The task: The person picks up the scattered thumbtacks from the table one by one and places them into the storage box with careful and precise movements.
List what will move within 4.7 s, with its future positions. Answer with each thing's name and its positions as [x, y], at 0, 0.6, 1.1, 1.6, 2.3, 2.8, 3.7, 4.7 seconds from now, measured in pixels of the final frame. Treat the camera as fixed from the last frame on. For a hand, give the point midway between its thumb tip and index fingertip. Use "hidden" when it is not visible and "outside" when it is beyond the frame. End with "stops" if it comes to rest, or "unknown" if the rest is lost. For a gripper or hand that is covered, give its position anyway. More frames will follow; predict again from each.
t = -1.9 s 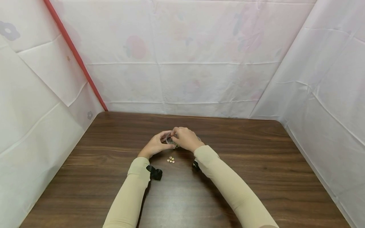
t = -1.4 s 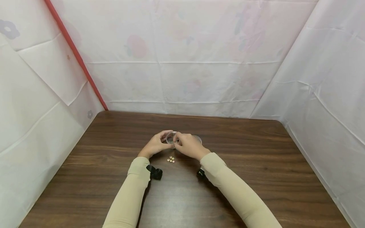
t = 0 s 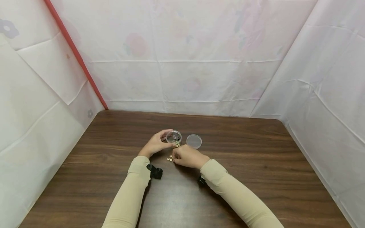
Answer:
gold thumbtack: [173, 160] [174, 160] [175, 156] [175, 145] [174, 138] [173, 137] hidden hidden
right hand: [169, 162] [169, 160] [169, 154] [169, 145] [169, 137] [168, 137] [168, 140] [168, 155]

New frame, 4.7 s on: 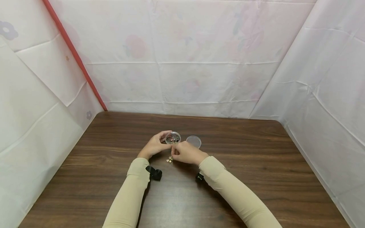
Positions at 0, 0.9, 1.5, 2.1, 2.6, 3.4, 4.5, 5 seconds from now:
gold thumbtack: [172, 158] [172, 158] [172, 157] [176, 145] [176, 139] [174, 138] hidden hidden
right hand: [167, 157] [167, 159] [168, 157] [171, 144] [171, 139] [169, 138] [169, 149] [165, 159]

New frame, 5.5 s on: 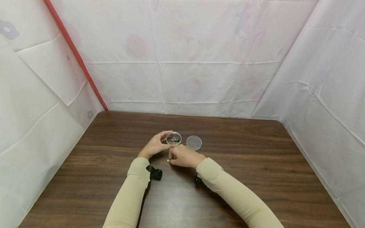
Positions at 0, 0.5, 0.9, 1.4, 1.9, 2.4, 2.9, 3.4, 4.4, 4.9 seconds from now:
gold thumbtack: [171, 161] [171, 161] [171, 161] [172, 159] [173, 150] [177, 140] [176, 138] hidden hidden hidden
right hand: [165, 162] [165, 161] [167, 161] [168, 157] [168, 150] [172, 140] [171, 138] [170, 140] [165, 158] [166, 158]

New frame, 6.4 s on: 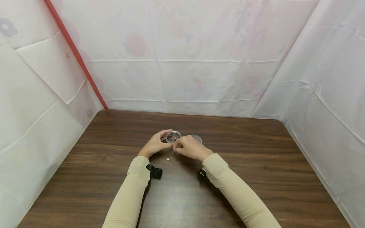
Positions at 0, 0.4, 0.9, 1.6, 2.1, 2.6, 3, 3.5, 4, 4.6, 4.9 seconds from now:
gold thumbtack: [174, 149] [174, 142] [173, 137] [173, 136] hidden hidden hidden hidden hidden hidden hidden
right hand: [168, 150] [169, 142] [168, 137] [167, 136] [167, 138] [169, 145] [166, 153] [162, 160] [163, 161] [164, 160] [167, 154]

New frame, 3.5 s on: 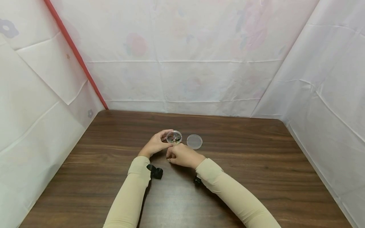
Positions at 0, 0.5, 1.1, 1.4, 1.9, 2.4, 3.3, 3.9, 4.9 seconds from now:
gold thumbtack: [168, 160] [169, 160] [170, 159] [172, 154] [175, 146] [176, 139] [173, 137] hidden hidden
right hand: [163, 160] [163, 161] [164, 160] [167, 154] [171, 146] [171, 139] [168, 138] [173, 139] [179, 151]

